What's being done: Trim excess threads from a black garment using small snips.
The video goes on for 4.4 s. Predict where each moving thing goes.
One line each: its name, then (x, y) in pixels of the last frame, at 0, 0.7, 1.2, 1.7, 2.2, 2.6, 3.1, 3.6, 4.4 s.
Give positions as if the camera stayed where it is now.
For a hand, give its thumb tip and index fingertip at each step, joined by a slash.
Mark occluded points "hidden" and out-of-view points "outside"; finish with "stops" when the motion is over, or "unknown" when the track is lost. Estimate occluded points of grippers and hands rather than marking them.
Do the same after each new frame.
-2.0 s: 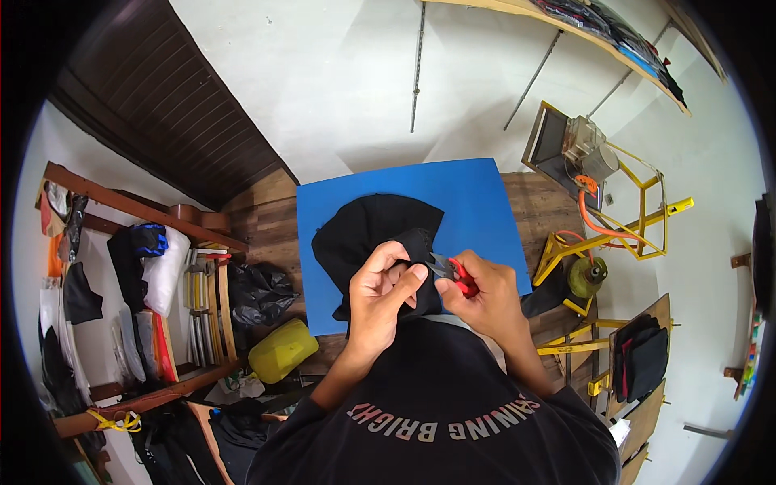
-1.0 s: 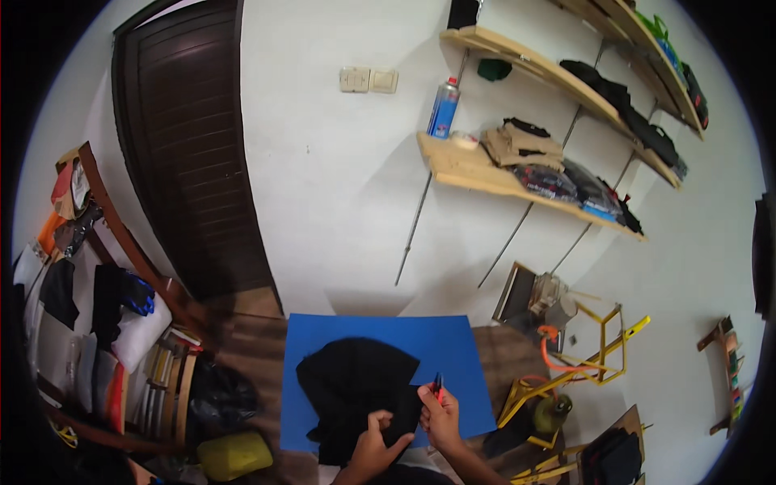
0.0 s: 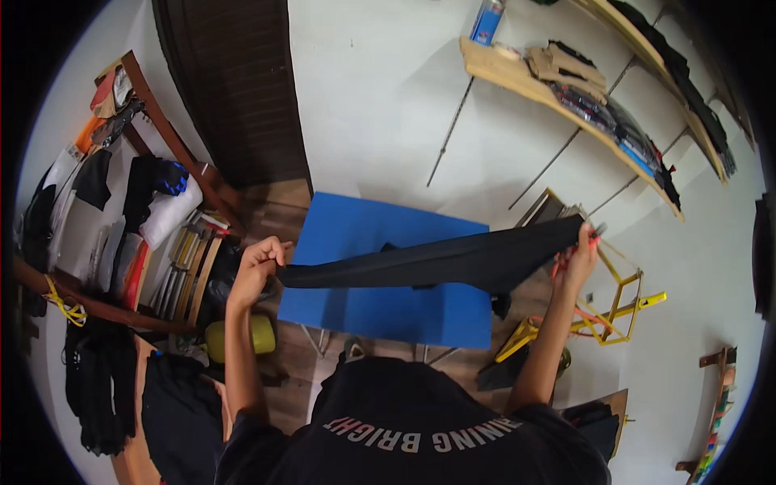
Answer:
black garment: (443, 262) (420, 272) (397, 257) (395, 251) (405, 253) (406, 261) (409, 266) (408, 250) (413, 263)
red-handled thread snips: (595, 238) (451, 242) (427, 224) (437, 240) (454, 231) (437, 254) (441, 253) (427, 259) (456, 246)
left hand: (276, 266)/(277, 263) (408, 270)/(402, 252) (375, 243)/(379, 256) (364, 253)/(388, 262) (376, 262)/(395, 267) (388, 259)/(385, 270) (390, 273)/(407, 284) (392, 265)/(405, 276) (393, 273)/(408, 275)
right hand: (588, 223)/(584, 236) (434, 240)/(431, 250) (409, 220)/(407, 231) (412, 234)/(415, 236) (433, 235)/(433, 250) (421, 249)/(420, 250) (424, 244)/(424, 253) (407, 263)/(415, 268) (436, 248)/(438, 258)

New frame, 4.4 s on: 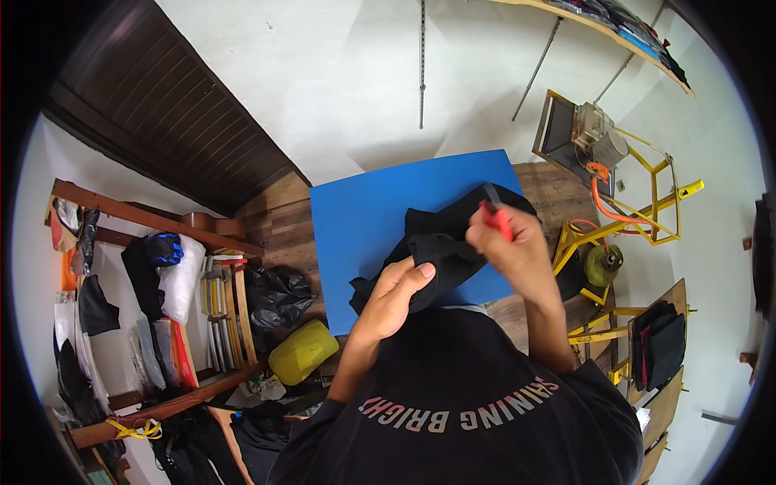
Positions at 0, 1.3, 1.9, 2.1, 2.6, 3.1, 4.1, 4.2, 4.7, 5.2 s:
black garment: (446, 245) (444, 253) (466, 237) (468, 230) (468, 227) (483, 210) (502, 254) (514, 243) (518, 242) (514, 228)
red-handled thread snips: (495, 215) (485, 263) (469, 271) (467, 265) (471, 262) (485, 241) (527, 251) (523, 272) (513, 279) (510, 260)
left hand: (428, 268)/(445, 259) (417, 264)/(447, 278) (425, 245)/(460, 256) (427, 230)/(454, 233) (434, 200)/(460, 204) (449, 185)/(468, 197) (483, 258)/(493, 259) (478, 254)/(493, 258) (484, 243)/(499, 261) (486, 209)/(504, 224)
right hand: (471, 226)/(476, 236) (470, 278)/(479, 262) (458, 279)/(477, 274) (458, 274)/(477, 267) (459, 270)/(478, 261) (469, 249)/(487, 237) (519, 260)/(522, 247) (516, 285)/(522, 268) (505, 286)/(518, 276) (504, 267)/(513, 255)

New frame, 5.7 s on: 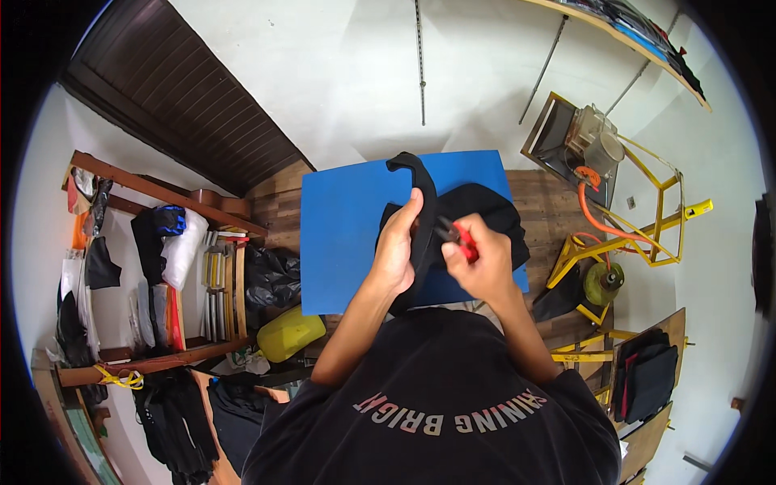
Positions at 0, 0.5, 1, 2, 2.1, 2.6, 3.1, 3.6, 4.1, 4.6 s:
black garment: (443, 216) (443, 236) (451, 249) (447, 260) (448, 261) (455, 256) (445, 253) (430, 263) (466, 249) (483, 263)
red-handled thread snips: (458, 238) (482, 246) (463, 285) (442, 298) (440, 303) (454, 287) (452, 261) (454, 234) (466, 280) (474, 300)
left hand: (413, 192)/(435, 201) (451, 255)/(451, 276) (425, 273)/(439, 268) (404, 280)/(428, 254) (406, 278)/(426, 251) (421, 270)/(424, 242) (418, 257)/(425, 239) (420, 262)/(442, 270) (428, 250)/(451, 260) (445, 250)/(462, 270)
right hand: (441, 245)/(456, 232) (462, 243)/(472, 256) (454, 292)/(465, 284) (429, 306)/(447, 300) (431, 309)/(447, 302) (425, 297)/(448, 288) (430, 266)/(437, 272) (429, 237)/(444, 247) (462, 286)/(474, 279) (470, 306)/(485, 300)

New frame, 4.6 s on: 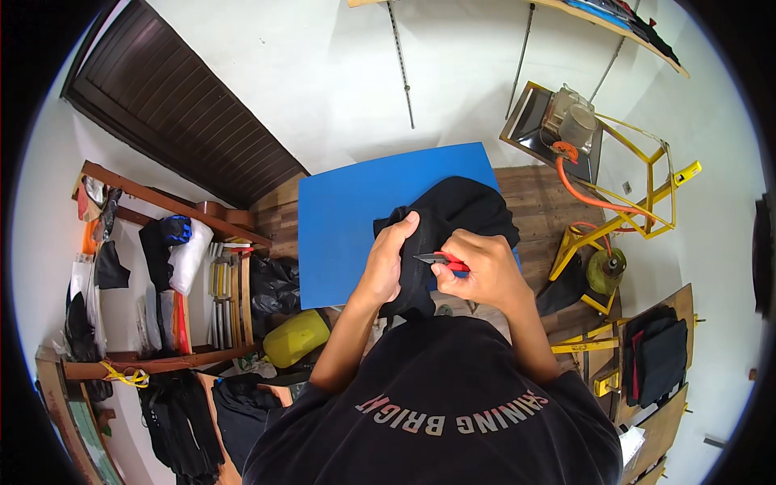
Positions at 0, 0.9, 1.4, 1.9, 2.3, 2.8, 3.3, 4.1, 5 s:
black garment: (446, 221) (430, 216) (401, 235) (406, 228) (407, 231) (404, 232) (404, 236) (411, 217) (418, 232)
red-handled thread snips: (444, 259) (425, 238) (430, 209) (413, 262) (414, 264) (411, 274) (404, 285) (414, 241) (465, 210)
left hand: (409, 211)/(427, 229) (389, 204)/(411, 229) (405, 264)/(419, 260) (373, 242)/(392, 255) (377, 240)/(391, 253) (374, 239)/(392, 249) (366, 236)/(390, 239) (376, 220)/(372, 249) (354, 234)/(354, 233)
right hand: (440, 265)/(454, 259) (404, 243)/(422, 252) (407, 211)/(418, 222) (406, 274)/(418, 259) (407, 274)/(421, 259) (404, 283)/(419, 271) (398, 293)/(413, 281) (395, 253)/(406, 252) (451, 206)/(448, 200)

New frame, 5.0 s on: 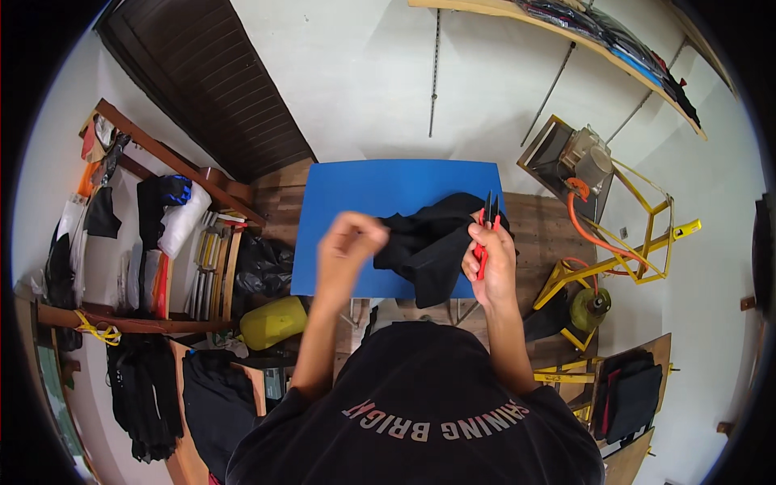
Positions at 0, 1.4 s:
red-handled thread snips: (487, 230) (461, 247)
left hand: (378, 233)/(377, 231) (418, 274)/(436, 236)
right hand: (476, 224)/(472, 218) (449, 249)/(467, 247)

